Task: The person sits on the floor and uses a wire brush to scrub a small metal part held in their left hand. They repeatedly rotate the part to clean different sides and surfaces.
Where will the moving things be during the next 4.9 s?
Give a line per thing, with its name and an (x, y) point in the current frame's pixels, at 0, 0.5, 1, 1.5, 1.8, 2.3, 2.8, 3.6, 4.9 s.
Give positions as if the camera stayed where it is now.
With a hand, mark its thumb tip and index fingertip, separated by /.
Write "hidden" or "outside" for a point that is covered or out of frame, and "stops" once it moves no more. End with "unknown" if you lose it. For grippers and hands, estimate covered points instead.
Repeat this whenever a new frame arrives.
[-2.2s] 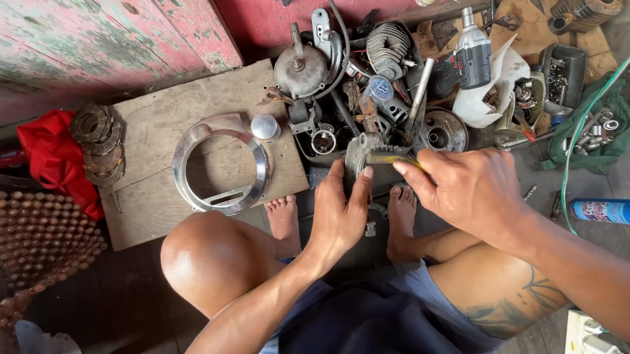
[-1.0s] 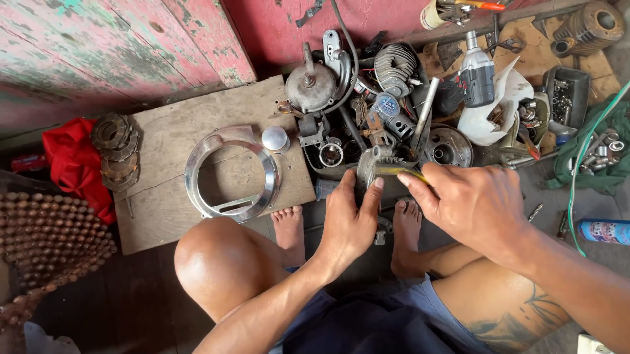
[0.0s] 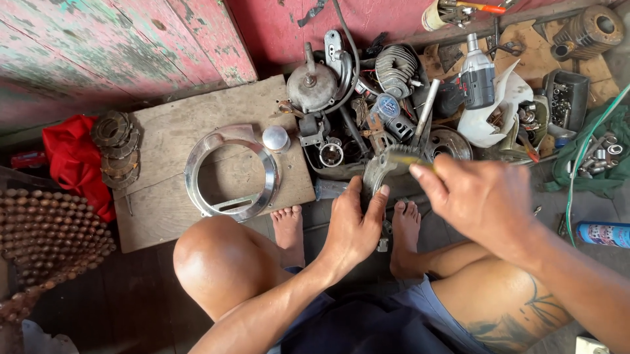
yellow-handled wire brush: (423, 164) (440, 165) (425, 173) (419, 175) (412, 176) (417, 177) (414, 177) (430, 157) (424, 168)
curved metal brake shoe: (373, 177) (370, 176) (383, 187) (373, 190) (377, 188) (375, 186) (376, 187) (379, 184) (381, 190)
left hand: (386, 187)/(377, 200) (383, 185)/(371, 195) (397, 193)/(381, 189) (380, 198)/(374, 178) (388, 193)/(373, 189) (385, 194)/(371, 182) (382, 196)/(370, 177) (379, 197)/(368, 177) (382, 202)/(369, 179)
right hand: (417, 170)/(444, 185) (428, 166)/(436, 181) (407, 181)/(405, 173) (416, 180)/(449, 196) (413, 179)/(439, 203) (419, 183)/(445, 202) (413, 179)/(438, 207) (436, 161)/(458, 198) (429, 175)/(459, 197)

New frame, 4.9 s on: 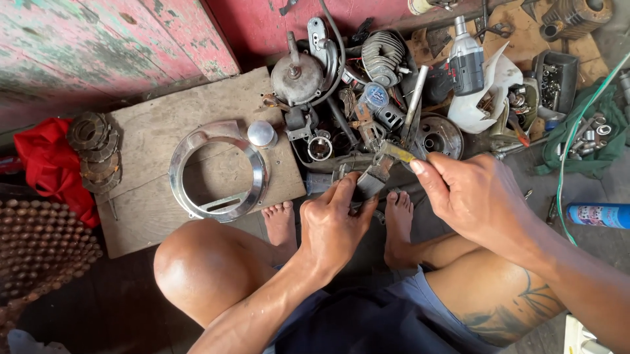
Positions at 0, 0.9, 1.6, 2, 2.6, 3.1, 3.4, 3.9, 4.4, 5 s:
yellow-handled wire brush: (412, 160) (406, 172) (398, 172) (399, 170) (395, 167) (395, 166) (405, 170) (405, 169) (401, 165) (408, 165)
curved metal brake shoe: (369, 184) (359, 178) (356, 174) (359, 172) (357, 172) (360, 172) (364, 175) (355, 171) (368, 177) (367, 174)
left hand: (371, 195)/(356, 173) (371, 184)/(353, 171) (367, 179)/(350, 172) (367, 182)/(347, 175) (365, 181)/(344, 188) (366, 183)/(349, 175) (374, 183)/(354, 182) (362, 179)/(350, 159) (373, 187)/(357, 182) (373, 183)/(358, 176)
right hand: (418, 167)/(449, 189) (419, 179)/(416, 183) (422, 192)/(407, 172) (419, 190)/(404, 172) (413, 183)/(400, 170) (413, 182)/(402, 169) (421, 181)/(409, 171) (425, 177)/(407, 173) (415, 174)/(398, 166) (423, 173)/(409, 167)

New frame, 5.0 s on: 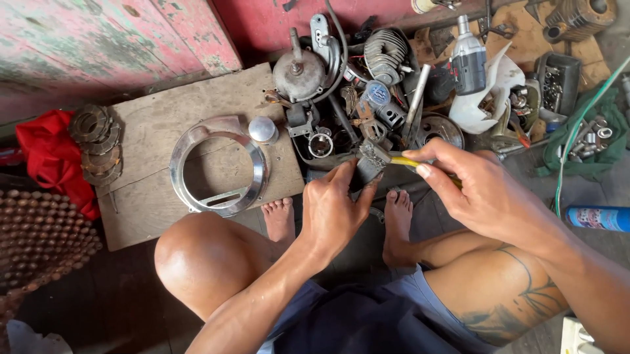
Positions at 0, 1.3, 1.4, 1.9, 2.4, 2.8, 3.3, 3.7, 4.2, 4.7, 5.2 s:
yellow-handled wire brush: (408, 162) (406, 166) (405, 164) (407, 161) (399, 157) (408, 150) (394, 169) (404, 156) (398, 164) stops
curved metal brake shoe: (366, 171) (367, 174) (370, 175) (372, 174) (360, 170) (363, 169) (360, 173) (360, 171) (361, 172) (353, 162) (351, 162)
left hand: (372, 180)/(357, 174) (374, 183)/(359, 175) (376, 183)/(359, 176) (379, 182)/(362, 182) (365, 182)/(350, 165) (367, 184)/(350, 165) (366, 183)/(350, 161) (364, 183)/(350, 161) (366, 181)/(351, 159) (362, 171)/(340, 151) (358, 172)/(340, 161)
right hand: (422, 170)/(408, 165) (423, 176)/(408, 169) (422, 173)/(405, 165) (424, 172)/(407, 164) (415, 172)/(406, 160) (427, 168)/(414, 152) (413, 190)/(403, 175) (419, 174)/(414, 159) (417, 186)/(404, 164) stops

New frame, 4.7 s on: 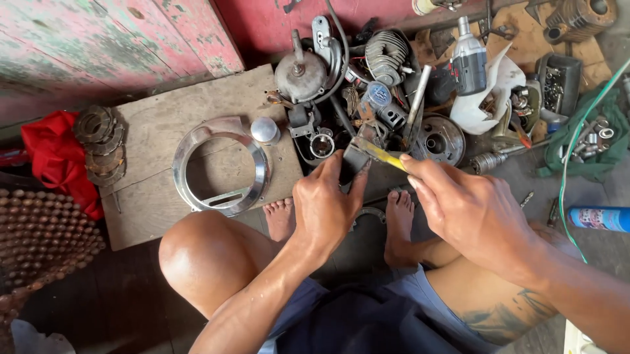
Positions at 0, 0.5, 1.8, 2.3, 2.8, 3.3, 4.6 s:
yellow-handled wire brush: (397, 162) (396, 163) (408, 163) (392, 163) (388, 160) (387, 159) (444, 139)
left hand: (363, 170)/(341, 150) (359, 171)/(341, 160) (367, 178)/(348, 153) (366, 174)/(344, 153) (370, 177)/(348, 174) (374, 180)/(348, 183) (360, 179)/(349, 151)
right hand: (417, 185)/(406, 167) (416, 186)/(404, 164) (423, 179)/(420, 165) (415, 184)/(401, 165) (407, 182)/(392, 161) (406, 176)/(393, 160) (456, 155)/(453, 140)

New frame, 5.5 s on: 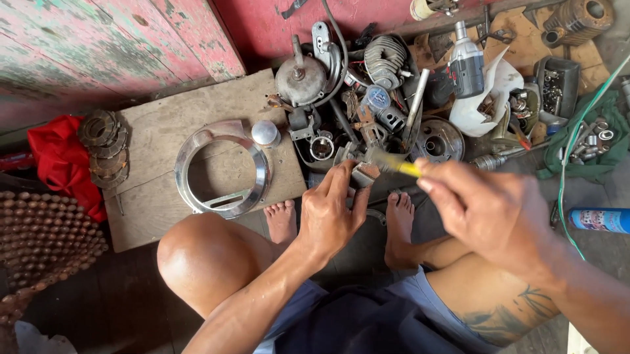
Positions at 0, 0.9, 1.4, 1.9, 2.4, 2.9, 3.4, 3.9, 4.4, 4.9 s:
yellow-handled wire brush: (411, 170) (407, 174) (422, 163) (421, 155) (424, 151) (403, 177) (403, 172) (405, 166) (390, 192) (391, 191)
curved metal brake shoe: (359, 177) (359, 176) (363, 180) (362, 180) (354, 200) (356, 212) stops
left hand: (365, 184)/(353, 162) (365, 183)/(352, 161) (367, 187)/(357, 168) (367, 188)/(359, 163) (344, 159)/(382, 160) (355, 167)/(365, 198) (353, 168)/(385, 178) (346, 162)/(385, 170) (353, 162)/(392, 175) (353, 163)/(394, 175)
right hand: (423, 185)/(426, 176) (410, 188)/(420, 178) (434, 176)/(436, 170) (435, 166)/(433, 167) (434, 162)/(422, 161) (401, 185)/(423, 187) (402, 178)/(426, 184) (403, 171)/(428, 176) (386, 200)/(419, 207) (388, 199)/(416, 206)

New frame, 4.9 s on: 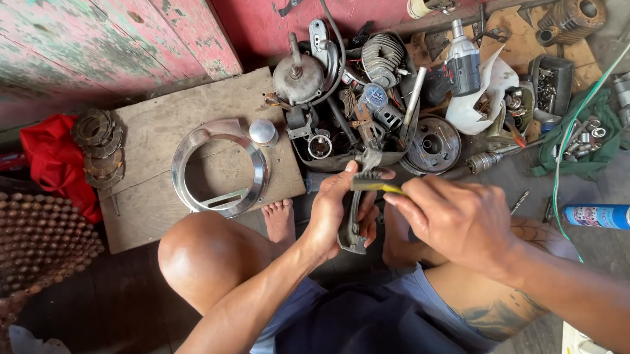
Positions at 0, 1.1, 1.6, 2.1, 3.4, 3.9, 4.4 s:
yellow-handled wire brush: (393, 189) (413, 164) (426, 164) (389, 169) (393, 182) (394, 173) (416, 153)
curved metal brake shoe: (354, 206) (361, 218) (344, 170) (349, 172) (348, 164) (352, 165) (338, 157)
left hand: (355, 161)/(395, 173) (361, 171)/(395, 179) (347, 172)/(352, 160) (353, 174)/(347, 161) (358, 168)/(349, 152) (358, 170)/(350, 154) (341, 163)/(339, 149)
right hand: (390, 197)/(418, 204) (415, 170)/(437, 177) (433, 173)/(447, 181) (401, 177)/(396, 193) (396, 172)/(389, 199) (397, 160)/(390, 187) (426, 146)/(411, 177)

